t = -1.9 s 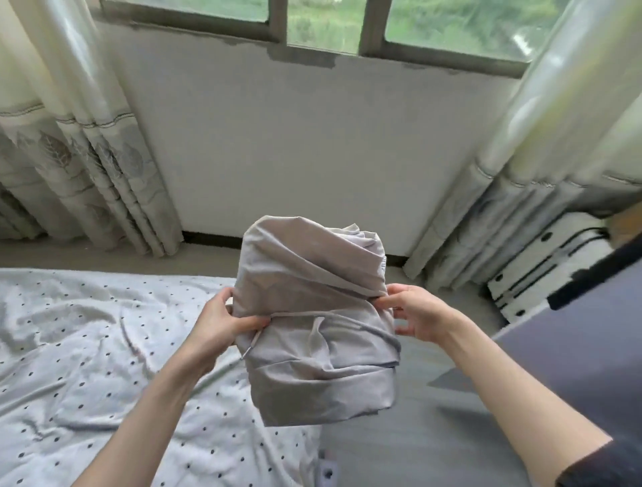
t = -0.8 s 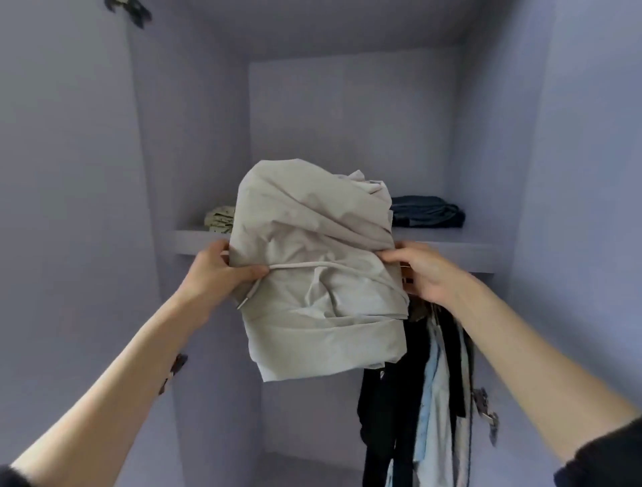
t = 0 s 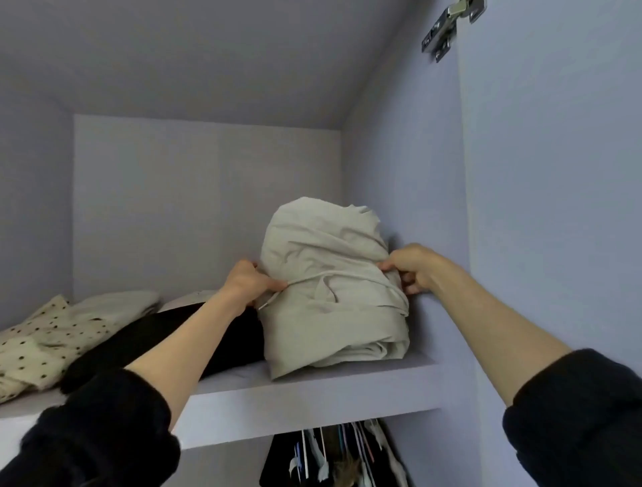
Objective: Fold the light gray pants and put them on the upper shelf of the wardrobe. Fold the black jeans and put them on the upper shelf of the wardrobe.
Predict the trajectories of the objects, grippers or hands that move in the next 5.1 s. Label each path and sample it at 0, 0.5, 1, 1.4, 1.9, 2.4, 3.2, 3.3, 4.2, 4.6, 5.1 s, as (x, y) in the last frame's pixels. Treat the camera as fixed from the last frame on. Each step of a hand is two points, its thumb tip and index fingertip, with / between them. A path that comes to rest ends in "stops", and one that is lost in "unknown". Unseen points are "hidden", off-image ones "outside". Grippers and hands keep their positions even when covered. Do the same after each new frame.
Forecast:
light gray pants: (333, 289) (326, 310) (321, 304) (292, 339) hidden hidden hidden hidden hidden hidden hidden
left hand: (288, 287)/(267, 272) (317, 316)/(319, 303) (326, 295)/(331, 273) (480, 465)/(504, 408) unknown
right hand: (377, 270)/(381, 268) (331, 310)/(334, 293) (364, 296)/(357, 278) outside unknown

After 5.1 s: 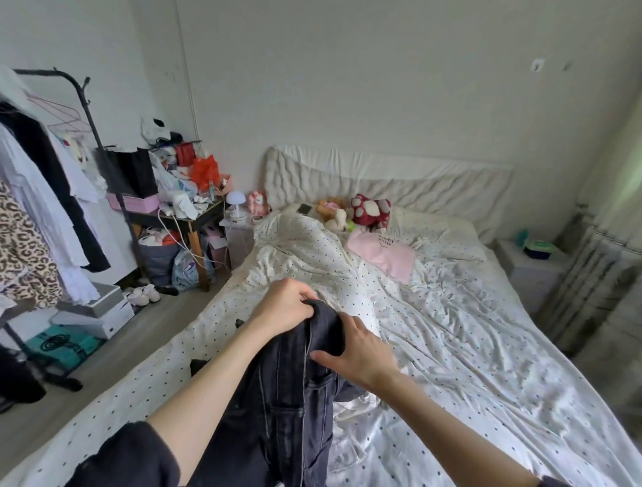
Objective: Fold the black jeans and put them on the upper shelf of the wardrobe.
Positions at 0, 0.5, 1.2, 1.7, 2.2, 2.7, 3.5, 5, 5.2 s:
black jeans: (286, 392) (293, 385) (298, 341) (293, 329) (289, 326) (297, 277) (384, 200) (314, 363) (306, 367)
left hand: (307, 308)/(318, 300) (296, 302)/(306, 300) (227, 279)/(243, 270) (229, 259)/(237, 247) (226, 269)/(221, 259) (217, 161)/(210, 159) outside (221, 409)/(214, 409) (205, 462)/(207, 460)
right hand: (310, 350)/(337, 306) (371, 313)/(365, 308) (409, 295)/(398, 290) (415, 280)/(401, 269) (391, 279)/(387, 273) (414, 178)/(420, 176) outside (284, 413)/(285, 425) (265, 425)/(269, 455)

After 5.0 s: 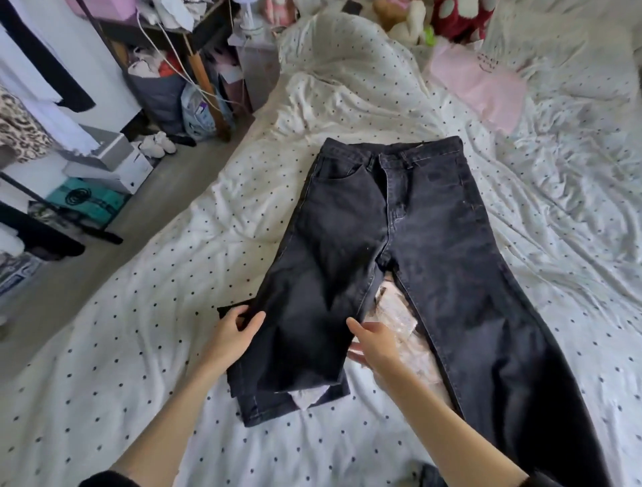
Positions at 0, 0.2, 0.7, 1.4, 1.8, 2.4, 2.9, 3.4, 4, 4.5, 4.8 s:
black jeans: (386, 256) (380, 268) (393, 291) (422, 380) (396, 465) outside (390, 462) (490, 425) (480, 404) (464, 391) (461, 433)
left hand: (261, 312)/(252, 308) (250, 377)/(251, 375) (199, 417)/(197, 410) outside outside outside outside outside outside outside outside
right hand: (347, 322)/(347, 332) (326, 346)/(332, 378) (342, 419)/(332, 411) outside outside outside outside outside outside outside outside

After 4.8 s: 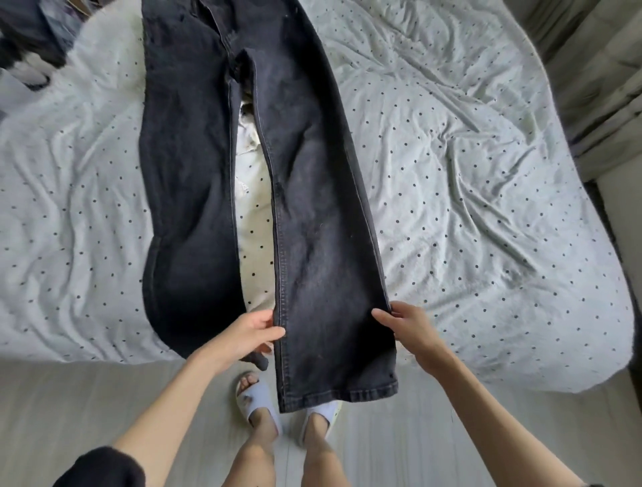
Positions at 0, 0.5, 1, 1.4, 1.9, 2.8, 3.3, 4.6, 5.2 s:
black jeans: (291, 171) (282, 163) (282, 163) (228, 176) (267, 154) (294, 174) (300, 188) (298, 177) (287, 163)
left hand: (282, 332)/(294, 325) (265, 354)/(271, 349) (146, 288)/(141, 283) (148, 260)/(152, 256) (216, 215)/(229, 203) (315, 254)/(322, 238) (325, 320)/(337, 318) (232, 202)/(237, 198) (170, 32)/(165, 37)
right hand: (371, 312)/(378, 327) (381, 335)/(386, 324) (243, 292)/(247, 267) (211, 289)/(213, 269) (270, 242)/(263, 237) (319, 214)/(331, 218) (358, 249)/(353, 249) (339, 217)/(347, 220) (234, 63)/(236, 47)

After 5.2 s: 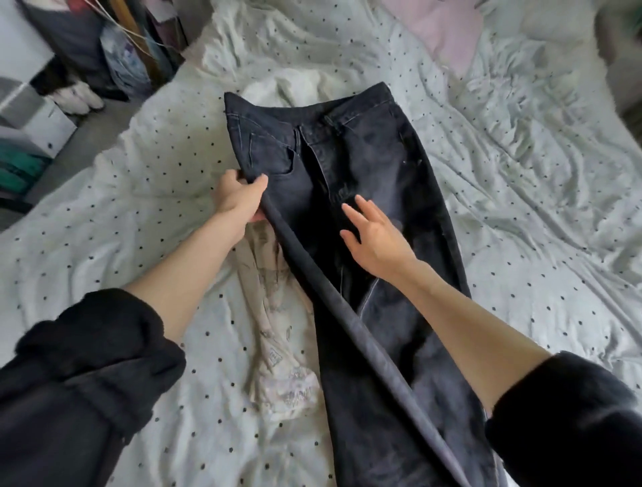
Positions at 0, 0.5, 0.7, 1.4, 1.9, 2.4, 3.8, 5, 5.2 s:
black jeans: (366, 316) (350, 270) (368, 261) (400, 268) (404, 288) (404, 315) (430, 412) outside outside
left hand: (265, 174)/(255, 175) (259, 88)/(260, 103) (301, 67)/(297, 91) (349, 191)/(329, 159) (359, 224)/(354, 235) (352, 250)/(334, 260) outside outside outside
right hand: (343, 228)/(346, 199) (313, 220)/(311, 198) (366, 191)/(356, 187) (446, 229)/(465, 240) (450, 261)/(452, 282) (459, 333)/(490, 349) outside outside outside

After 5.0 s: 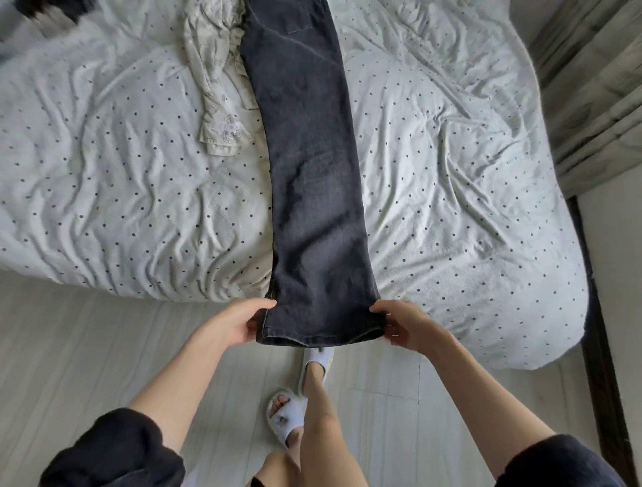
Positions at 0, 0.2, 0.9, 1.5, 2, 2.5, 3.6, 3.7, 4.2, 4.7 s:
black jeans: (311, 141) (307, 111) (304, 105) (301, 112) (305, 120) (292, 47) (296, 63) (297, 76) (287, 152) (292, 118)
left hand: (277, 307)/(280, 309) (272, 257)/(276, 262) (303, 231)/(285, 193) (278, 217)/(279, 221) (286, 241)/(279, 247) (263, 127)/(260, 140) (275, 135)/(278, 142) (269, 150)/(272, 160) (253, 229)/(252, 243) (253, 158)/(240, 160)
right hand: (370, 312)/(373, 316) (373, 256)/(372, 264) (340, 208)/(353, 187) (349, 204)/(361, 218) (354, 237)/(354, 243) (362, 133)/(367, 148) (339, 125)/(344, 142) (338, 143)/(343, 158) (339, 221)/(352, 243) (340, 147)/(351, 153)

